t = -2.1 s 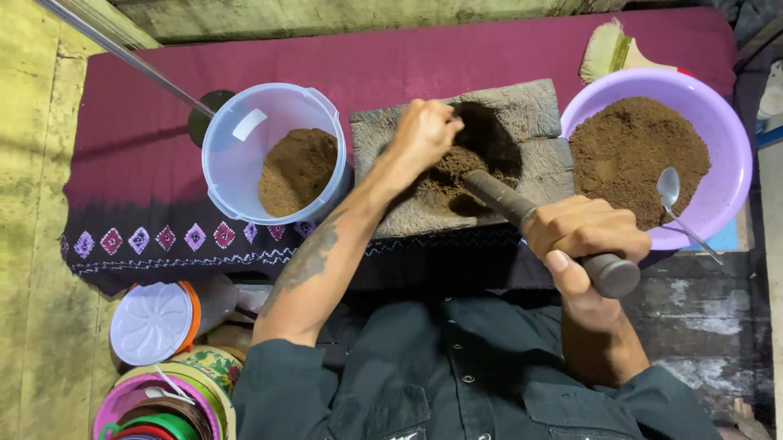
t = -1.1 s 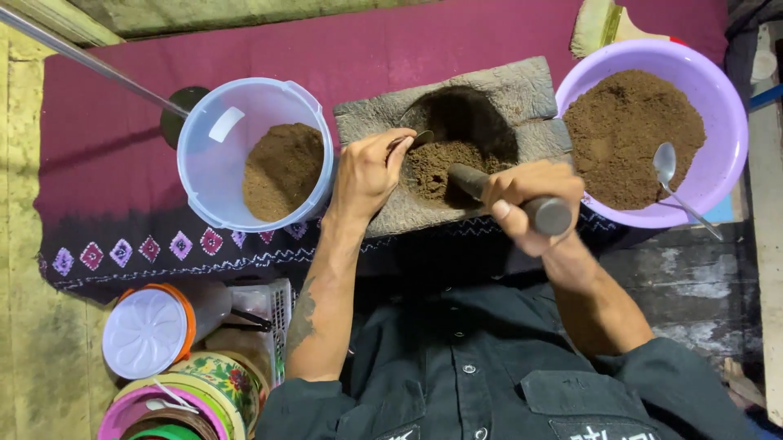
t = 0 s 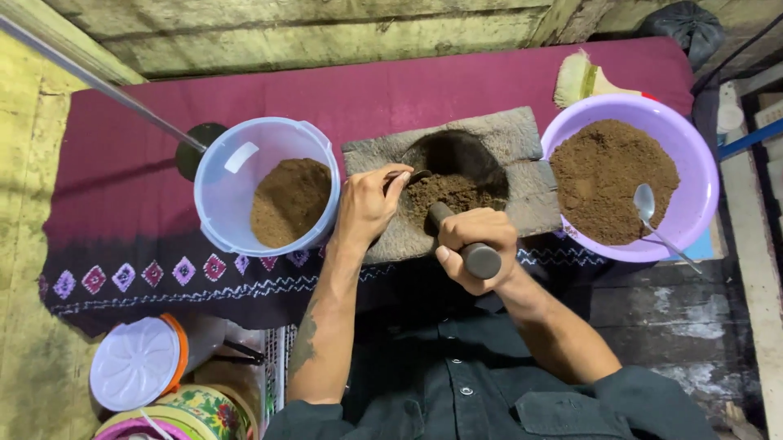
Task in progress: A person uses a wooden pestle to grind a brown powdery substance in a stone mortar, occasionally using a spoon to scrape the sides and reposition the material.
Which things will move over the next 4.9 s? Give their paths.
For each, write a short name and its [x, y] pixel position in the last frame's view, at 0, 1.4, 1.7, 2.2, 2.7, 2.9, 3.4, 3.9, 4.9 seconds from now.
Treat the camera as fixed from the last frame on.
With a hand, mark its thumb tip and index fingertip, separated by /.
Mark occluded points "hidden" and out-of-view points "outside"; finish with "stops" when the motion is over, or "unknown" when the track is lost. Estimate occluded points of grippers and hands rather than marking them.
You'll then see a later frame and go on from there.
dark wooden pestle: [454, 230] [447, 246] [446, 241] [446, 248] [409, 244] [386, 251] [393, 251] [389, 246] [415, 236]
metal spoon: [405, 178] [427, 183] [443, 182] [467, 180] [451, 176] [454, 177] [479, 179] [487, 165] [489, 151]
left hand: [404, 175]/[411, 172] [424, 185]/[429, 181] [435, 187]/[435, 192] [473, 273]/[482, 232] [438, 251]/[426, 276] [411, 265]/[396, 291] [420, 256]/[402, 287] [407, 247]/[391, 277] [450, 239]/[429, 262]
right hand: [436, 242]/[462, 265] [464, 277]/[427, 250] [452, 196]/[438, 179] [498, 191]/[487, 179] [477, 174]/[470, 168] [505, 159]/[488, 156] [497, 200]/[512, 195] [505, 172]/[509, 169] [508, 160]/[511, 163]

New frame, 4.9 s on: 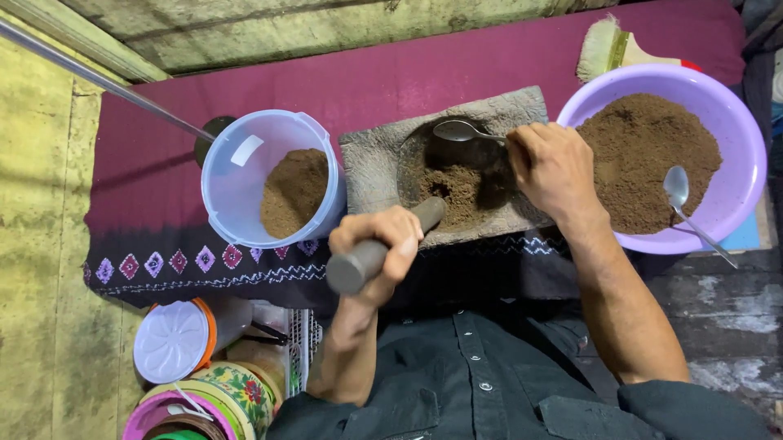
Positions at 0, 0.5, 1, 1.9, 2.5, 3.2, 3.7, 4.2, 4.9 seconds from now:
dark wooden pestle: [398, 235] [402, 225] [426, 227] [387, 245] [391, 243] [384, 247] [386, 250] [410, 216] [424, 226]
metal spoon: [493, 138] [494, 139] [491, 135] [492, 139] [491, 151] [482, 180] [487, 147] [480, 148] [479, 149]
left hand: [426, 241]/[406, 264] [389, 233]/[385, 267] [432, 237]/[422, 274] [385, 299]/[373, 326] [392, 279]/[381, 311] [374, 291]/[365, 323] [382, 294]/[373, 326] [403, 223]/[393, 261] [450, 236]/[427, 270]
right hand: [513, 148]/[517, 151] [515, 148]/[516, 149] [514, 148]/[514, 145] [512, 147]/[516, 146] [510, 166]/[510, 160] [497, 185]/[516, 183] [502, 158]/[512, 159] [492, 160]/[502, 156] [494, 162]/[500, 158]

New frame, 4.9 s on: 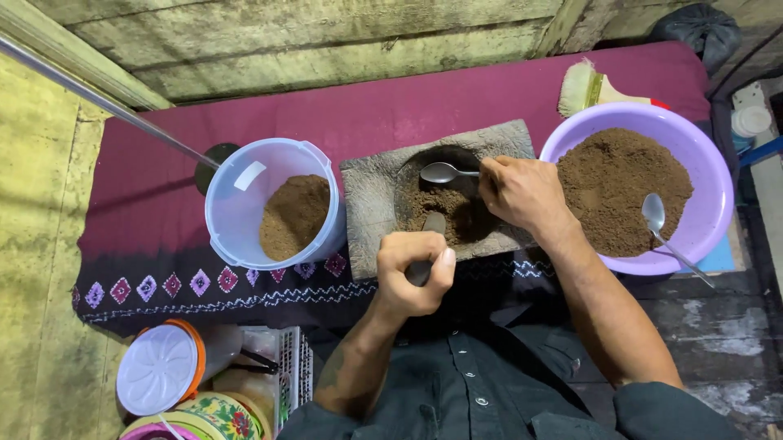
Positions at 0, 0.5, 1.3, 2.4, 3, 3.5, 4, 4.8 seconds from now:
dark wooden pestle: [427, 242] [440, 243] [415, 260] [387, 265] [385, 268] [406, 237] [402, 256] [419, 245]
metal spoon: [475, 174] [475, 175] [472, 175] hidden [475, 191] [477, 170] stops
left hand: [452, 249]/[431, 282] [462, 257]/[443, 288] [427, 276]/[419, 310] [395, 308]/[382, 338] [390, 309]/[377, 339] [403, 245]/[393, 283] [395, 292]/[385, 331] [428, 249]/[416, 286]
right hand: [489, 185]/[494, 182] [487, 186]/[491, 180] [490, 185]/[495, 185] [490, 201]/[501, 209] [495, 197]/[508, 194] [487, 180]/[501, 175] stops

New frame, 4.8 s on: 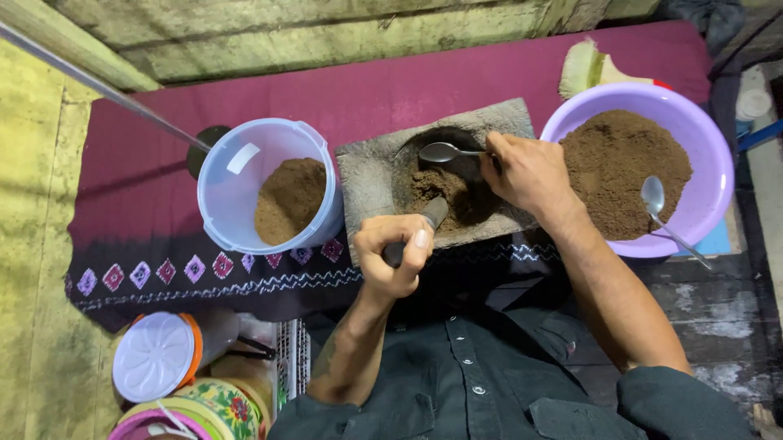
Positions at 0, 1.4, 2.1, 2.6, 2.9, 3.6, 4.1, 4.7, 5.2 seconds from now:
dark wooden pestle: [421, 225] [394, 242] [387, 243] [386, 241] [389, 242] [391, 240] [390, 243] [413, 220] [417, 243]
metal spoon: [475, 153] [468, 157] [478, 171] [489, 178] [480, 187] [467, 180] [474, 184] [477, 160] [480, 159]
left hand: [429, 228]/[417, 267] [403, 276]/[392, 307] [387, 281]/[380, 311] [385, 279]/[377, 309] [384, 277]/[379, 308] [386, 277]/[380, 306] [389, 275]/[381, 306] [422, 247]/[404, 281] [419, 283]/[403, 323]
right hand: [488, 163]/[500, 159] [488, 156]/[486, 153] [498, 176]/[502, 169] [502, 186]/[520, 188] [494, 187]/[506, 188] [493, 177]/[500, 177] [494, 174]/[496, 169] [483, 164]/[500, 164] [485, 170]/[502, 169]

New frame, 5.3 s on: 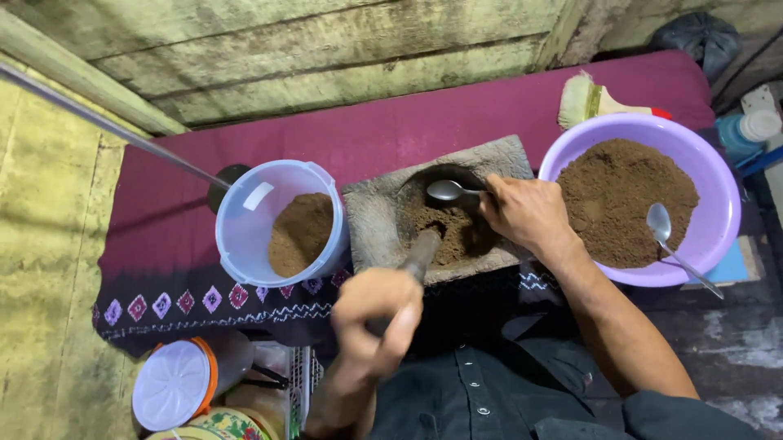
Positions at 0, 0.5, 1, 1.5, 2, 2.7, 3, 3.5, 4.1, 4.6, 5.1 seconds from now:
dark wooden pestle: [410, 271] [389, 285] [394, 281] [413, 269] [430, 270] [390, 278] [377, 282] [377, 281] [385, 280] [395, 282] [392, 278]
metal spoon: [480, 192] [480, 191] [477, 189] [476, 188] [476, 191] [465, 198] [468, 189] [481, 194] [468, 222] [486, 239] [470, 243]
left hand: [420, 300]/[407, 334] [417, 325]/[404, 351] [417, 325]/[404, 356] [433, 308]/[418, 338] [454, 298]/[435, 328] [405, 308]/[389, 339] [392, 316]/[379, 347] [388, 316]/[375, 345] [398, 309]/[385, 340] [402, 293]/[392, 331] [393, 291]/[384, 328]
right hand: [484, 203]/[502, 199] [487, 197]/[507, 196] [486, 200]/[502, 193] [486, 197]/[500, 194] [487, 197]/[500, 195] [487, 199]/[480, 194] [496, 191]/[491, 186] [501, 206]/[508, 199] [485, 218]/[494, 216] [494, 227]/[506, 233] [484, 235]/[494, 243]

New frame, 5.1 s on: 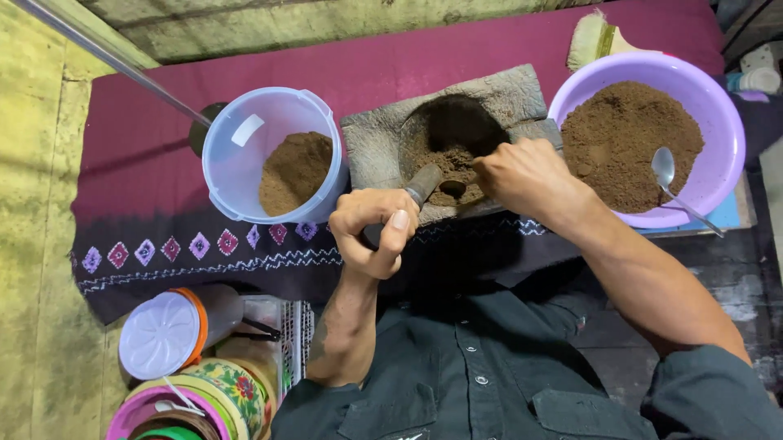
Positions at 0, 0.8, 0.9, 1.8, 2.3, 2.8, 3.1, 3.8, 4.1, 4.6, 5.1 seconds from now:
dark wooden pestle: [409, 197] [386, 201] [387, 195] [386, 194] [386, 186] [424, 173] [433, 172] [427, 172] [408, 185] [383, 191] [375, 200]
metal spoon: [477, 182] [469, 164] [474, 159] [482, 153] [498, 138] [496, 140] [492, 135] [492, 138] [485, 132] [481, 152] [494, 161]
left hand: [410, 209]/[398, 251] [375, 230]/[373, 262] [372, 226]/[371, 260] [377, 216]/[373, 253] [387, 218]/[378, 260] [426, 170]/[411, 217] [431, 195]/[417, 238] [435, 187]/[419, 225] [418, 213]/[404, 253] [376, 239]/[371, 264] [345, 256]/[348, 289]
right hand: [492, 173]/[501, 183] [484, 159]/[495, 164] [486, 159]/[499, 164] [503, 147]/[509, 147] [514, 138]/[527, 145] [507, 146]/[524, 146] [504, 146]/[521, 146] [506, 144]/[520, 149] [503, 139]/[509, 143] [493, 145]/[508, 152] [508, 165]/[523, 166]

